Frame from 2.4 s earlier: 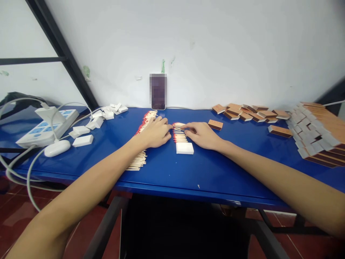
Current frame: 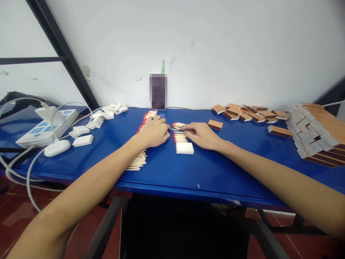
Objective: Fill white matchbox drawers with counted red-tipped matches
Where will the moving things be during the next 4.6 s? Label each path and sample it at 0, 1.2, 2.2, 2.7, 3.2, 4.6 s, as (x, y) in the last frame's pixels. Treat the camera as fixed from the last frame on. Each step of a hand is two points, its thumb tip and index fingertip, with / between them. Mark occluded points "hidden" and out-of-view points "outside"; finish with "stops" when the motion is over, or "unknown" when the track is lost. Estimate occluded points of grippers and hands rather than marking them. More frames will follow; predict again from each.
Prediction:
left hand: (169, 131)/(169, 130) (169, 132)/(173, 129) (170, 131)/(176, 126) (168, 130)/(171, 125) (168, 130)/(171, 125) (169, 131)/(175, 123)

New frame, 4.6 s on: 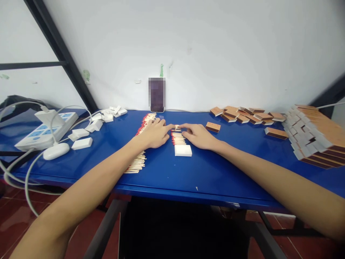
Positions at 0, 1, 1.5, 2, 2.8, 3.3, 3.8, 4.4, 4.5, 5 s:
left hand: (168, 133)/(173, 126) (167, 129)/(169, 129) (167, 131)/(171, 131) (169, 131)/(172, 134) (168, 127)/(170, 128) (171, 130)/(170, 131) (171, 126)/(173, 126) (170, 126)/(172, 128) (170, 127)/(171, 128) (170, 130)/(171, 131)
right hand: (184, 133)/(177, 128) (180, 126)/(177, 127) (179, 127)/(180, 129) (181, 129)/(181, 131) (183, 128)/(177, 130) (181, 128)/(179, 130) (181, 127)/(178, 127) (181, 128)/(178, 130) (181, 128)/(178, 131) (184, 130)/(178, 131)

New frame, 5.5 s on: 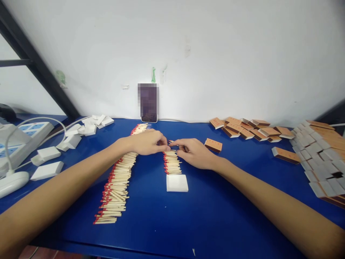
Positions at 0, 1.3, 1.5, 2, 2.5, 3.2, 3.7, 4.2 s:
small bunch of red-tipped matches: (172, 162) (172, 158) (172, 157) (170, 159) (169, 159) (167, 159) (172, 176) (175, 180)
left hand: (170, 149)/(166, 151) (172, 166)/(165, 158) (169, 164)/(165, 160) (168, 162)/(163, 164) (166, 162)/(161, 163) (164, 164)/(159, 164) (166, 184)/(159, 184) (167, 187)/(167, 191)
right hand: (179, 151)/(169, 148) (174, 166)/(177, 158) (175, 163)/(175, 159) (174, 160)/(173, 164) (177, 161)/(174, 164) (176, 160)/(175, 163) (197, 183)/(187, 190) (185, 184)/(188, 190)

